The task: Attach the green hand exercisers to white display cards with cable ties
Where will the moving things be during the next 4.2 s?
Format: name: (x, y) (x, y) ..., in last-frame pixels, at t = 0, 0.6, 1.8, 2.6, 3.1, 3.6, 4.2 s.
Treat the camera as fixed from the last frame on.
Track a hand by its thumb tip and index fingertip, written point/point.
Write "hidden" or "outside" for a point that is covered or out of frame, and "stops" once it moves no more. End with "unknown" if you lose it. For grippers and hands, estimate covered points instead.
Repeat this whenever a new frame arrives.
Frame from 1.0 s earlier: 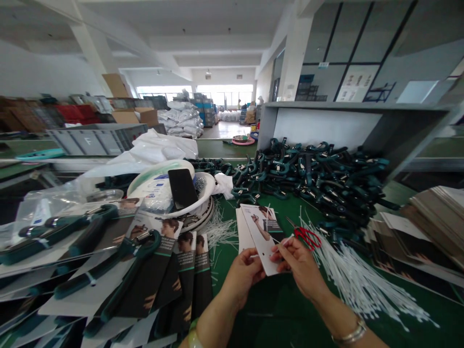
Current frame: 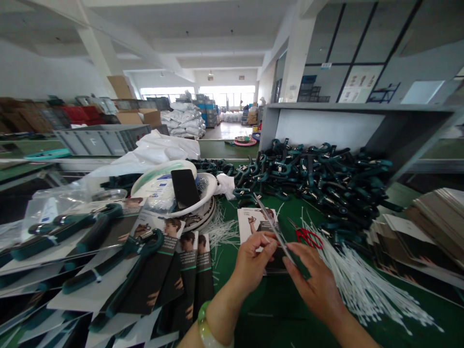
printed display card: (275, 231) (276, 231) (251, 237) (271, 234) (260, 229) (270, 245) (270, 245)
green hand exerciser: hidden hidden hidden hidden hidden (290, 180) (259, 224)
white cable tie: (268, 246) (287, 249) (258, 249) hidden hidden hidden hidden
left hand: (277, 243)/(277, 249) (295, 245)/(289, 251) (261, 247)/(262, 254) (253, 249)/(249, 233) (256, 254)/(248, 234) (257, 252)/(249, 234) (240, 241)/(233, 229)
right hand: (288, 261)/(284, 246) (299, 248)/(290, 243) (276, 265)/(265, 253) (280, 199)/(278, 196) (272, 198)/(273, 196) (291, 187)/(291, 181) (276, 236)/(263, 235)

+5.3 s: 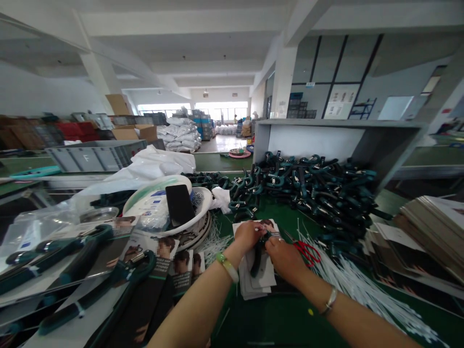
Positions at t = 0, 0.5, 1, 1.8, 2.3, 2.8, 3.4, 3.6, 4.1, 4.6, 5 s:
green hand exerciser: (265, 243) (265, 244) (265, 244) (264, 250) (261, 267) (263, 246) (266, 249) (266, 249) (270, 252) (268, 253) (265, 255)
left hand: (266, 232)/(267, 231) (267, 239)/(269, 238) (266, 241)/(270, 241) (268, 241)/(271, 242) (274, 227)/(278, 228) (262, 252)/(263, 244) (269, 250)/(265, 244) (267, 248)/(264, 244) (272, 290)/(273, 281) (257, 267)/(256, 260) (243, 271)/(244, 270)
right hand: (272, 250)/(268, 250) (267, 247)/(268, 242) (266, 247)/(271, 239) (265, 246)/(265, 238) (264, 243)/(261, 241) (269, 250)/(263, 254) (273, 261)/(271, 268) (276, 265)/(271, 270) (287, 280)/(282, 263) (265, 272)/(260, 273) (276, 281)/(270, 275)

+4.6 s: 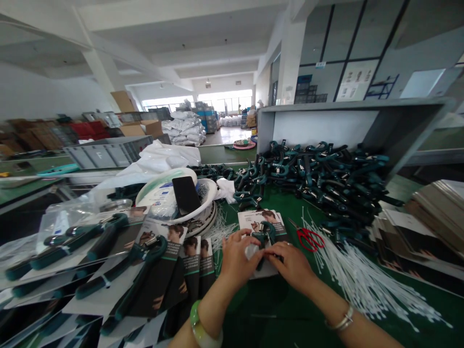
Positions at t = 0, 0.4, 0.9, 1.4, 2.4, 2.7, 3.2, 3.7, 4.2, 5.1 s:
printed display card: (273, 244) (273, 244) (273, 244) (273, 244) (273, 244) (273, 244) (265, 241) (270, 237) (279, 240) (282, 248)
white cable tie: hidden (252, 253) (260, 250) (259, 248) (259, 247) (259, 247) (266, 250) (256, 246) (261, 249) (262, 249)
left hand: (259, 250)/(258, 244) (246, 254)/(247, 253) (253, 253)/(258, 250) (251, 252)/(257, 248) (253, 252)/(259, 248) (258, 250)/(261, 247) (263, 253)/(265, 251) (250, 250)/(251, 247) (262, 247)/(257, 243) (263, 252)/(256, 250)
right hand: (267, 254)/(262, 255) (277, 263)/(272, 257) (264, 250)/(264, 251) (264, 249)/(261, 252) (262, 248)/(260, 252) (264, 252)/(261, 255) (273, 246)/(269, 251) (264, 248)/(260, 254) (268, 255)/(265, 261) (295, 233)/(291, 233)

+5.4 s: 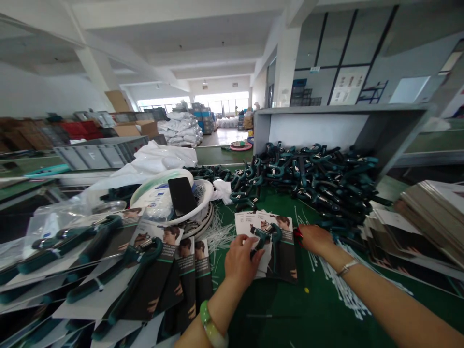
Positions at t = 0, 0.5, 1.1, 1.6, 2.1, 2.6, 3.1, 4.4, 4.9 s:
printed display card: (276, 246) (276, 246) (276, 246) (276, 246) (276, 246) (276, 246) (273, 245) (166, 248) (135, 254)
green hand exerciser: (270, 240) (270, 240) (270, 240) (270, 240) (270, 240) (270, 240) (269, 239) (170, 225) (147, 234)
red-handled scissors: (298, 234) (301, 262) (299, 271) (315, 271) (289, 248) (288, 248) (290, 256) (300, 242) (291, 240)
white cable tie: hidden hidden hidden hidden hidden hidden hidden (144, 239) (116, 241)
left hand: (262, 250)/(258, 241) (266, 244)/(266, 249) (266, 247)/(267, 249) (265, 246)/(267, 248) (265, 243)/(267, 249) (265, 242)/(267, 247) (256, 251)/(251, 248) (160, 244)/(155, 233) unknown
right hand: (303, 239)/(300, 235) (306, 254)/(299, 243) (307, 270)/(304, 263) (317, 279)/(310, 260) (302, 253)/(287, 243) (291, 248)/(282, 241) (292, 273)/(286, 258) (300, 245)/(292, 239) (325, 244)/(325, 245)

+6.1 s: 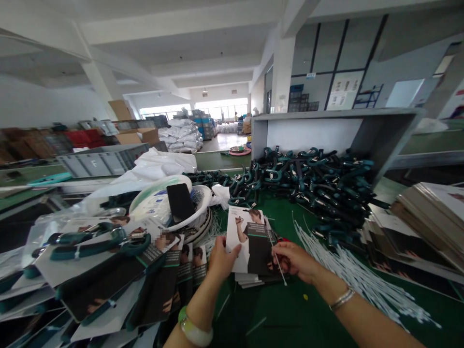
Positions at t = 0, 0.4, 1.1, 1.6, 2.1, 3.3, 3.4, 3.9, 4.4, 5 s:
printed display card: (250, 242) (255, 234) (258, 235) (266, 249) (266, 259) (262, 255) (261, 251) (268, 258) (255, 249) (257, 249)
white cable tie: (278, 261) (280, 265) (280, 263) (293, 232) hidden hidden hidden (265, 243) (257, 233) (259, 232)
left hand: (240, 245)/(232, 240) (250, 244)/(243, 235) (258, 258)/(251, 238) (258, 258)/(256, 242) (253, 261)/(259, 247) unknown
right hand: (271, 247)/(274, 253) (269, 252)/(274, 260) (267, 250)/(275, 259) (280, 234)/(283, 243) (269, 240)/(266, 244) (255, 242)/(251, 239) (263, 243)/(259, 233) (267, 250)/(263, 250) (308, 238)/(312, 242) (323, 239)/(322, 244)

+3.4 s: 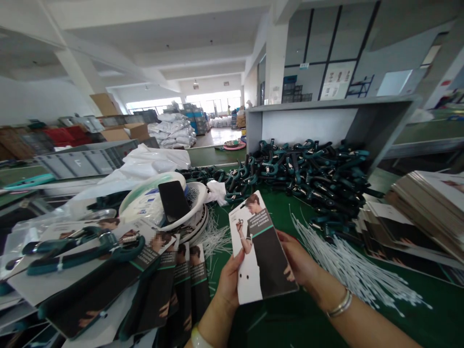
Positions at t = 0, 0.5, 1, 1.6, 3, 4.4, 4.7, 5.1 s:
printed display card: (261, 248) (268, 255) (255, 247) (256, 246) (251, 246) (253, 246) (252, 251) (250, 242)
white cable tie: hidden (265, 241) (256, 230) (258, 229) (258, 240) (257, 222) (251, 228) hidden
white cable tie: hidden hidden hidden (319, 229) (263, 260) (279, 237) (276, 246) (257, 258)
left hand: (246, 251)/(253, 241) (254, 256)/(256, 244) (248, 243)/(241, 231) (247, 255)/(234, 239) (251, 253)/(242, 249) (263, 267)/(262, 259) (267, 273)/(265, 264) (252, 264)/(255, 258)
right hand: (263, 241)/(258, 231) (267, 247)/(263, 247) (308, 232)/(311, 236) (322, 232)/(320, 238) (267, 265)/(267, 274) (270, 254)/(273, 263) (280, 262)/(278, 249) (272, 270)/(263, 256)

